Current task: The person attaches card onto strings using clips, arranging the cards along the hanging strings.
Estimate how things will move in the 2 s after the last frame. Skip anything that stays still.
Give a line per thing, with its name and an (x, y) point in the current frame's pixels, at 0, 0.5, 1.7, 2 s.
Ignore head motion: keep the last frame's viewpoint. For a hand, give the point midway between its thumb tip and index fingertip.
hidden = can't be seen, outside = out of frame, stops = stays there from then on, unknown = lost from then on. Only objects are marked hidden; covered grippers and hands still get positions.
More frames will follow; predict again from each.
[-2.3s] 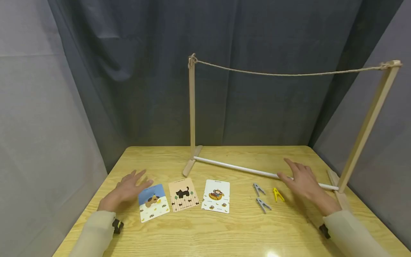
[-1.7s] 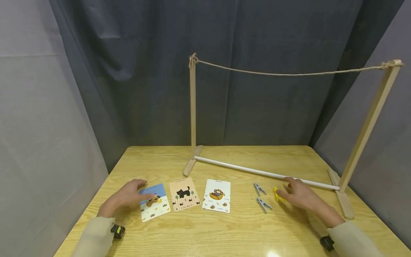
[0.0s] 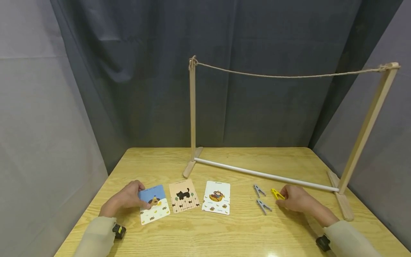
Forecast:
blue and white dog card: (154, 204) (153, 201) (159, 181) (163, 176)
yellow clothespin: (277, 194) (278, 192) (273, 174) (272, 167)
left hand: (155, 196) (154, 189) (160, 172) (164, 166)
right hand: (283, 199) (284, 197) (280, 174) (279, 168)

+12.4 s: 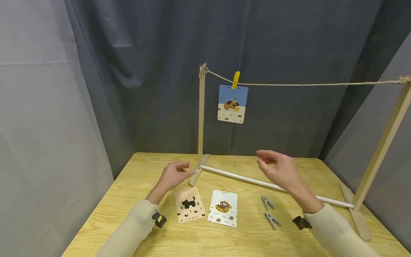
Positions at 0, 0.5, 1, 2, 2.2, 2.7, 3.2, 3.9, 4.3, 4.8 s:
left hand: (199, 166) (193, 184) (189, 191) (188, 198) (189, 198) (189, 199) (189, 199) (188, 196) (188, 192) (189, 188)
right hand: (261, 156) (269, 180) (271, 192) (272, 201) (272, 202) (272, 203) (273, 204) (273, 202) stops

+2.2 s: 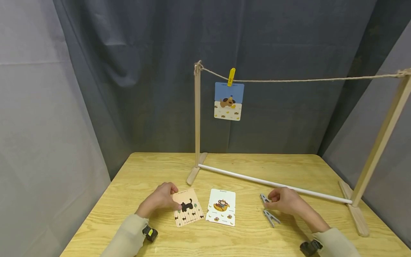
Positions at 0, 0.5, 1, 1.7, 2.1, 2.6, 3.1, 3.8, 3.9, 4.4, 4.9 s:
peach card with black cat: (187, 207) (188, 208) (188, 208) (187, 206) (186, 204) (186, 201) (187, 197) (188, 192) (188, 191) (189, 188) (192, 185)
gray-blue clothespin: (265, 199) (265, 199) (265, 199) (265, 198) (266, 196) (265, 195) (266, 193) (266, 188) (266, 188) (266, 185) (267, 182)
left hand: (186, 198) (187, 198) (187, 198) (186, 195) (186, 192) (186, 188) (187, 184) (189, 182) (189, 182) (191, 179) (194, 177)
right hand: (270, 200) (271, 201) (271, 202) (272, 199) (272, 198) (272, 197) (272, 193) (272, 188) (272, 188) (273, 184) (272, 178)

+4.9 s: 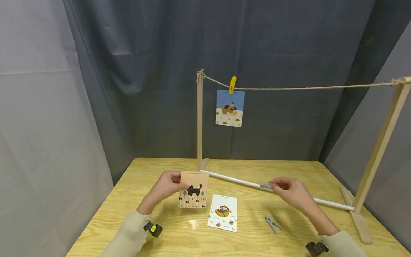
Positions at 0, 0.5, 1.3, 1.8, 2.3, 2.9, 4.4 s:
peach card with black cat: (194, 190) (199, 185) (211, 176) (220, 171) (229, 164) (243, 157) (261, 133)
gray-blue clothespin: (268, 186) (267, 180) (269, 168) (272, 156) (275, 142) (284, 119) (274, 85)
left hand: (196, 181) (201, 179) (213, 168) (221, 163) (230, 157) (242, 148) (258, 125)
right hand: (273, 183) (274, 177) (277, 166) (280, 154) (283, 139) (294, 115) (283, 80)

